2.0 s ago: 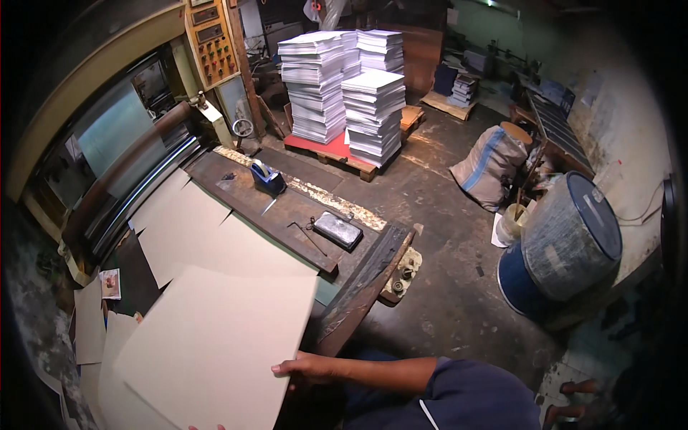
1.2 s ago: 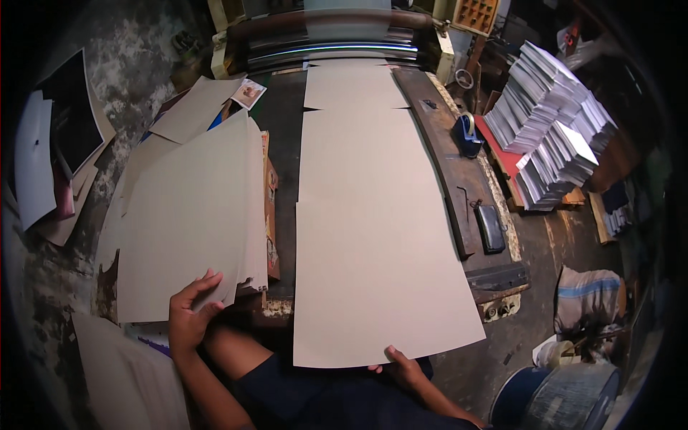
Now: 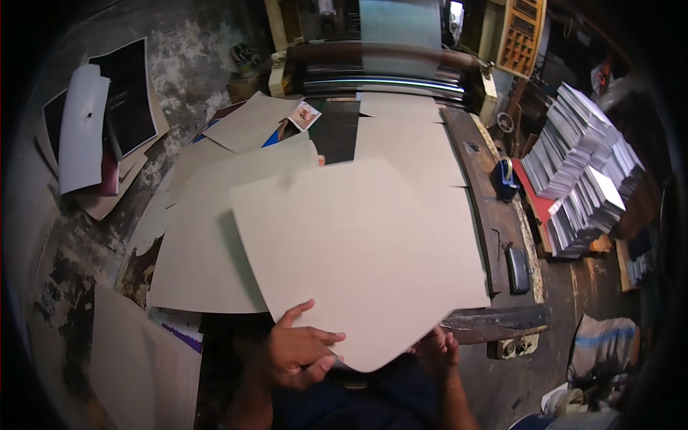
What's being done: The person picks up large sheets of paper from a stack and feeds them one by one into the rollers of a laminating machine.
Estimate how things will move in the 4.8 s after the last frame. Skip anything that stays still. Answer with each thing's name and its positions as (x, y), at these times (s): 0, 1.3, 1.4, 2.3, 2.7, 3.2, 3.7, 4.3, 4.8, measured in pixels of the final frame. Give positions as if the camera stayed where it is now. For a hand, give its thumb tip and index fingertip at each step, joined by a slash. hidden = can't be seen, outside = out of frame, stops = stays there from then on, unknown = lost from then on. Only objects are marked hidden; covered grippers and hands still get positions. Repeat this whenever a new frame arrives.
large beige paper sheet: (339, 253) (415, 301) (416, 300) (412, 238) (422, 184) stops
large beige paper sheet: hidden hidden hidden hidden hidden (373, 364) (370, 361) (424, 227) (422, 208)
large beige paper sheet: (204, 242) (204, 242) (204, 242) (231, 223) (344, 236) (409, 287) (422, 294) (420, 309) (417, 291)
left hand: (329, 358)/(329, 365) (263, 292)/(262, 274) (264, 293)/(264, 276) (242, 295)/(255, 297) (306, 344)/(315, 342) (343, 343)/(353, 347) (329, 334)/(345, 343) (330, 352)/(343, 359) (336, 326)/(350, 334)
right hand: (448, 334)/(424, 315) (414, 367)/(400, 368) (413, 366)/(399, 368) (424, 302)/(416, 302) (444, 297)/(417, 284) (444, 339)/(429, 329) (410, 356)/(399, 356) (420, 348)/(408, 345) (418, 335)/(409, 329)

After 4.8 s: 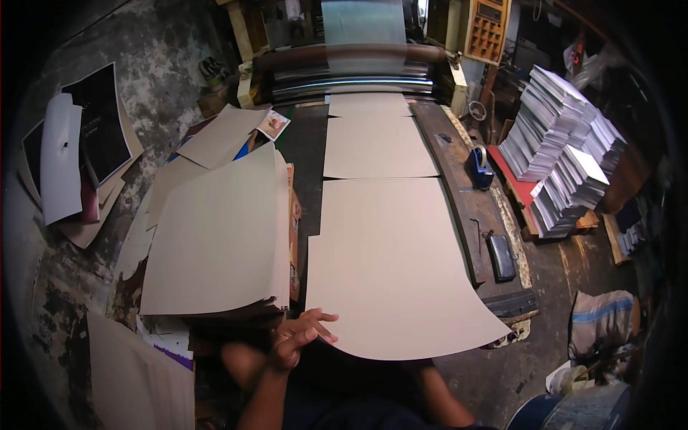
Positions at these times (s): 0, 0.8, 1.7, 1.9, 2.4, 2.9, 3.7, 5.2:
large beige paper sheet: (384, 209) (431, 154) (431, 154) (431, 154) (431, 154) (431, 154) (431, 154) hidden
large beige paper sheet: (389, 292) (402, 302) (405, 283) (406, 265) (370, 133) stops
large beige paper sheet: (215, 236) (215, 236) (215, 236) (215, 232) (209, 234) (363, 262) (395, 294) (381, 197)
large beige paper sheet: hidden hidden hidden hidden hidden (214, 248) (214, 248) (389, 308)
left hand: (313, 333)/(329, 340) (281, 275)/(288, 258) (253, 288)/(258, 268) (236, 272)/(250, 265) (225, 275)/(233, 269) (315, 362)/(310, 339) (257, 297)/(249, 281) (277, 301)/(260, 278)
right hand: (404, 333)/(395, 328) (398, 358)/(384, 365) (396, 324)/(379, 330) (394, 308)/(380, 315) (392, 300)/(390, 290) (395, 311)/(383, 306) (397, 352)/(383, 357) (406, 356)/(395, 364)

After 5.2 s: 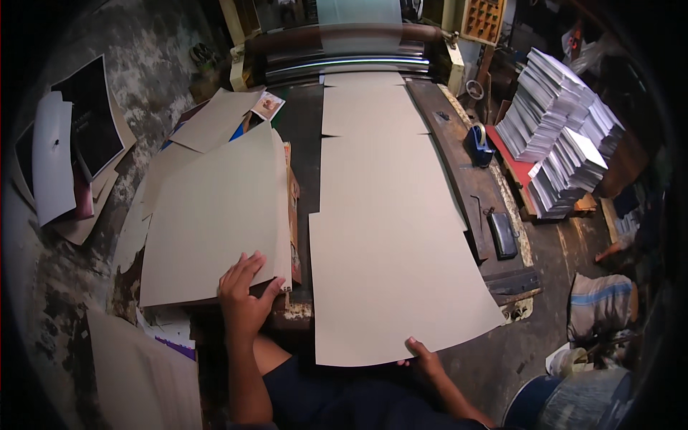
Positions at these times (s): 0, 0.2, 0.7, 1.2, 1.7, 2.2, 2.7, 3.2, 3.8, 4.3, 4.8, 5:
large beige paper sheet: (398, 285) (398, 289) (424, 288) (409, 235) (441, 218) (368, 70) (368, 70) (368, 70) (368, 70) (368, 70) (368, 70) hidden
large beige paper sheet: (213, 220) (213, 220) (212, 215) (216, 216) (247, 204) (293, 218) (332, 230) (347, 236) (390, 248) (388, 203) (376, 136) (376, 136)
large beige paper sheet: hidden hidden hidden hidden hidden hidden (217, 223) (217, 223) (216, 217) (210, 215) (287, 192) (358, 218)
left hand: (280, 282)/(262, 259) (282, 278)/(265, 259) (251, 254)/(239, 246) (266, 286)/(254, 272) (252, 285)/(253, 275) unknown
right hand: (412, 336)/(401, 344) (414, 343)/(402, 349) (409, 343)/(395, 350) (408, 292)/(393, 300) (396, 269)/(391, 266) (392, 274)/(381, 267) (410, 287)/(386, 290) (401, 303)/(392, 308) (392, 319)/(387, 323) (395, 257)/(388, 257) (399, 259)/(380, 248) (395, 283)/(386, 284)

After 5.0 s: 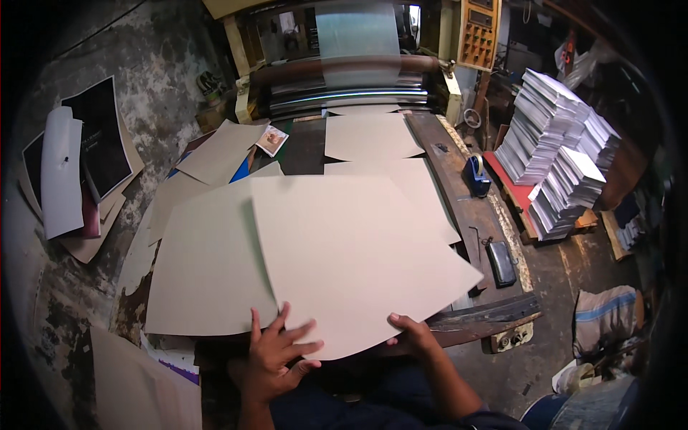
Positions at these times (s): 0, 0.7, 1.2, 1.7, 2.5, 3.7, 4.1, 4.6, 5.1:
large beige paper sheet: (355, 258) (394, 289) (400, 244) (387, 204) (387, 204) (387, 204) (387, 204) hidden hidden
large beige paper sheet: (204, 263) (204, 263) (250, 234) (263, 204) (255, 239) (391, 249) (390, 231) (371, 171) (371, 171)
large beige paper sheet: hidden hidden hidden hidden hidden (230, 247) (229, 247) (269, 230) (383, 273)
left hand: (321, 364)/(312, 341) (271, 321)/(263, 302) (225, 318)/(235, 312) (256, 316)/(253, 311) (275, 324)/(281, 321) (251, 302)/(258, 299) (259, 307)/(259, 302) (280, 323)/(281, 313) (289, 341)/(268, 297)
right hand: (393, 315)/(384, 316) (401, 346)/(388, 354) (398, 326)/(388, 322) (392, 310)/(395, 304) (392, 292)/(378, 285) (397, 297)/(385, 305) (399, 273)/(389, 281) (396, 261)/(381, 263) (404, 321)/(394, 331)

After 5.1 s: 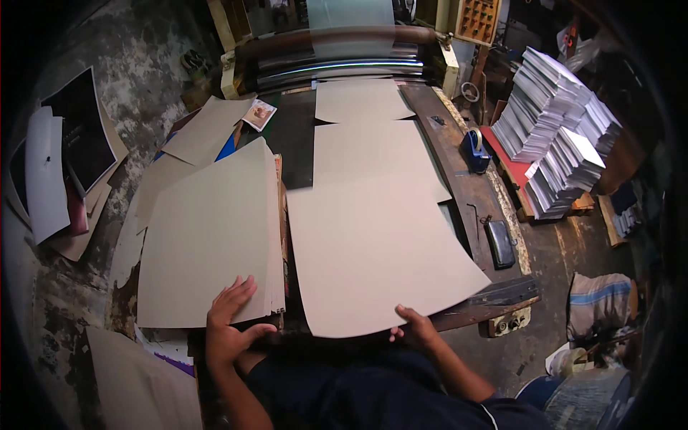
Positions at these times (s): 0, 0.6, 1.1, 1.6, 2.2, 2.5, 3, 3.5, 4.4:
large beige paper sheet: (376, 258) (386, 249) (363, 241) (366, 161) stops
large beige paper sheet: (206, 239) (206, 238) (175, 287) (228, 237) (378, 264) (379, 275) (375, 244) (336, 138) (336, 138)
large beige paper sheet: hidden hidden hidden hidden (210, 239) (210, 239) (202, 241) (198, 240) (369, 262)
left hand: (279, 333)/(255, 287) (245, 298)/(246, 283) (261, 296)/(255, 287) (286, 320)/(284, 313) (278, 332)/(258, 289) (269, 326)/(250, 287) (243, 294)/(251, 288) (220, 295)/(231, 290) (286, 339)/(264, 295)
right hand: (399, 305)/(389, 315) (401, 303)/(388, 312) (409, 278)/(399, 279) (408, 279)/(391, 272) (398, 321)/(389, 332) (400, 337)/(389, 343) (402, 294)/(387, 302) (407, 286)/(410, 279) (403, 312)/(393, 322)

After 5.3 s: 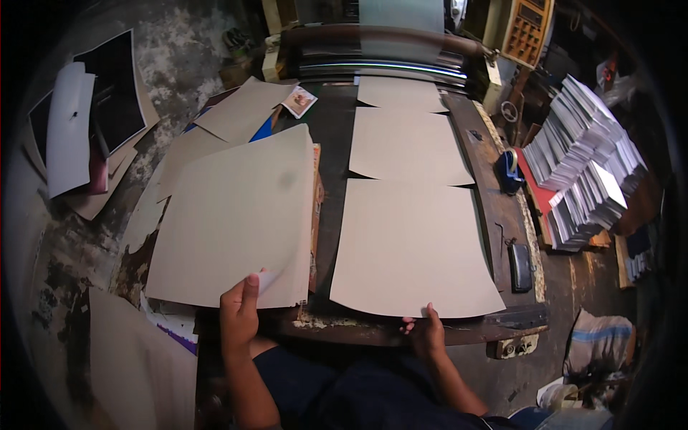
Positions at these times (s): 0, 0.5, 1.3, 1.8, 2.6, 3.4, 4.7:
large beige paper sheet: (414, 247) (402, 172) (402, 172) (402, 172) (402, 172) (402, 172) hidden
large beige paper sheet: (231, 215) (324, 228) (411, 291) (412, 288) (389, 226) stops
large beige paper sheet: hidden (180, 247) (180, 247) (242, 219) (207, 214) (215, 225) (416, 256)
left hand: (249, 277)/(261, 275) (321, 345)/(317, 341) (294, 312)/(269, 281) (288, 303)/(270, 282) (228, 288)/(243, 286) (272, 280)/(265, 296) (297, 325)/(279, 285)
right hand: (429, 305)/(413, 309) (445, 296)/(422, 286) (423, 355)/(411, 362) (420, 354)/(406, 356) (389, 260)/(377, 246) (289, 144)/(296, 133) (408, 308)/(397, 316)

